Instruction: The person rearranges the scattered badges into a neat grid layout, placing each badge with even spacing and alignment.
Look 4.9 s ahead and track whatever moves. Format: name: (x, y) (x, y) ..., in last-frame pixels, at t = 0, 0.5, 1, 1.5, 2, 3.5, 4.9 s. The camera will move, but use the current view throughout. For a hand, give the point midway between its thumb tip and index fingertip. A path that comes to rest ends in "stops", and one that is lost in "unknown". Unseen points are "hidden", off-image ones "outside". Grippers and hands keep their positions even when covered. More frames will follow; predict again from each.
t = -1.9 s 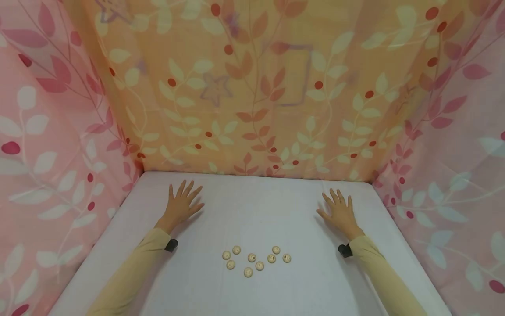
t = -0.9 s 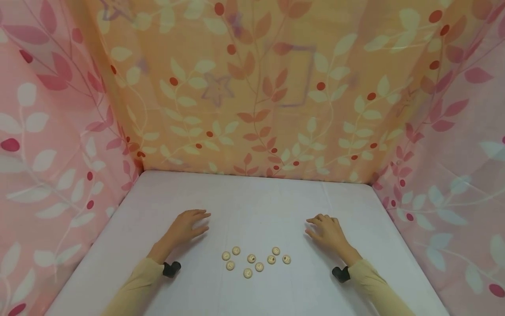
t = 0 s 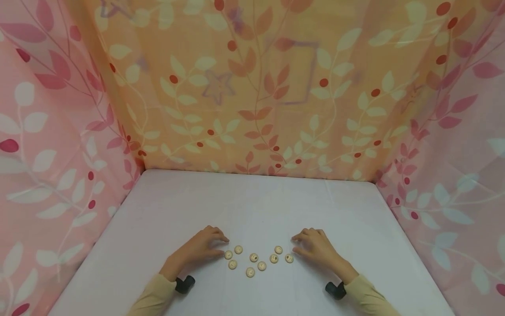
round cream badge with dark mark: (290, 258) (290, 258) (289, 258) (291, 251) (292, 239) (298, 212) (296, 210)
right hand: (293, 247) (288, 258) (287, 260) (289, 254) (291, 242) (297, 213) (295, 215)

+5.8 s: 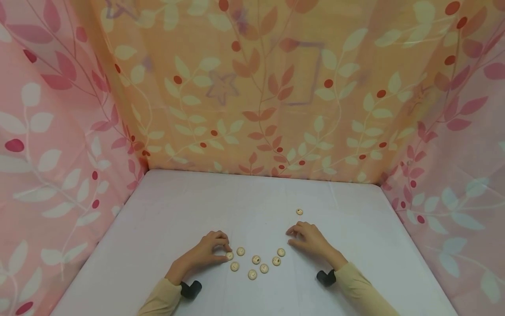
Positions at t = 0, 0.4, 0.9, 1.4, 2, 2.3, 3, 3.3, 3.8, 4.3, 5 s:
round cream badge: (281, 252) (281, 252) (281, 253) (283, 251) (294, 236) (299, 232) (309, 221) (311, 218) (313, 214) stops
right hand: (288, 240) (283, 250) (279, 255) (282, 253) (293, 240) (298, 235) (308, 223) (310, 220) (312, 215) stops

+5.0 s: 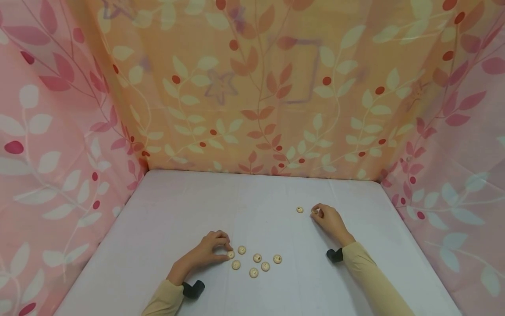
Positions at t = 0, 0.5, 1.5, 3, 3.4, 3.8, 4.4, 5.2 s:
round cream badge with dark spot: (277, 259) (277, 259) (277, 259) (277, 259) (278, 259) (279, 257) (287, 249) (297, 239)
right hand: (312, 214) (306, 219) (289, 234) (275, 264) (275, 263) (276, 261) (284, 252) (295, 242)

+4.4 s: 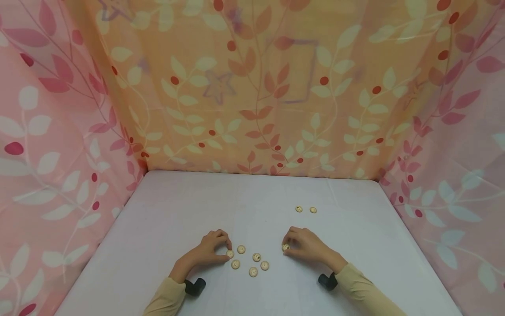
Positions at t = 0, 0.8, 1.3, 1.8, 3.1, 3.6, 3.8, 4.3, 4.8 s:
round cream badge with dark spot: (286, 248) (296, 238) (304, 233) (311, 226) (326, 213) stops
right hand: (283, 251) (294, 241) (303, 235) (310, 228) (325, 215) stops

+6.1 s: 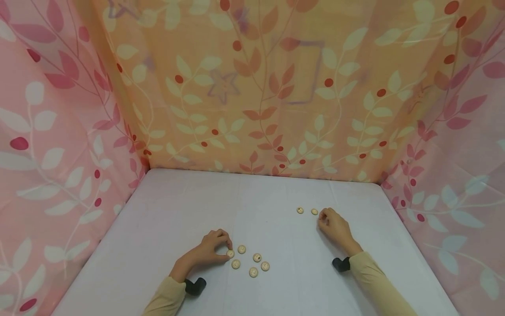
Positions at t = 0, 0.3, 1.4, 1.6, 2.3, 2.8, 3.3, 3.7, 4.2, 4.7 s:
right hand: (321, 222) (317, 223) (301, 231) (298, 233) (291, 240) (286, 244) (282, 249) (274, 255) (267, 265) (264, 271)

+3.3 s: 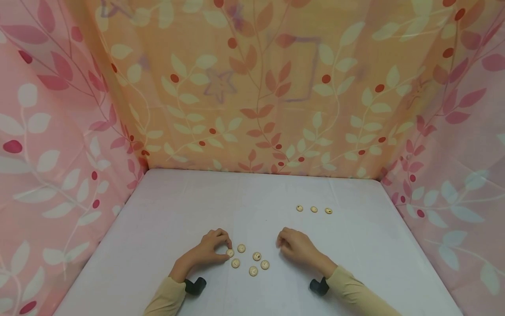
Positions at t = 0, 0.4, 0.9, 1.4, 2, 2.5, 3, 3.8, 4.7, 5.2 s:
round cream badge: (264, 264) (264, 264) (264, 264) (265, 266) (266, 263) (272, 257) (280, 247) (292, 233) (300, 224) (301, 222)
right hand: (281, 248) (273, 254) (266, 263) (264, 270) (265, 267) (271, 261) (279, 250) (291, 236) (299, 225) (301, 224)

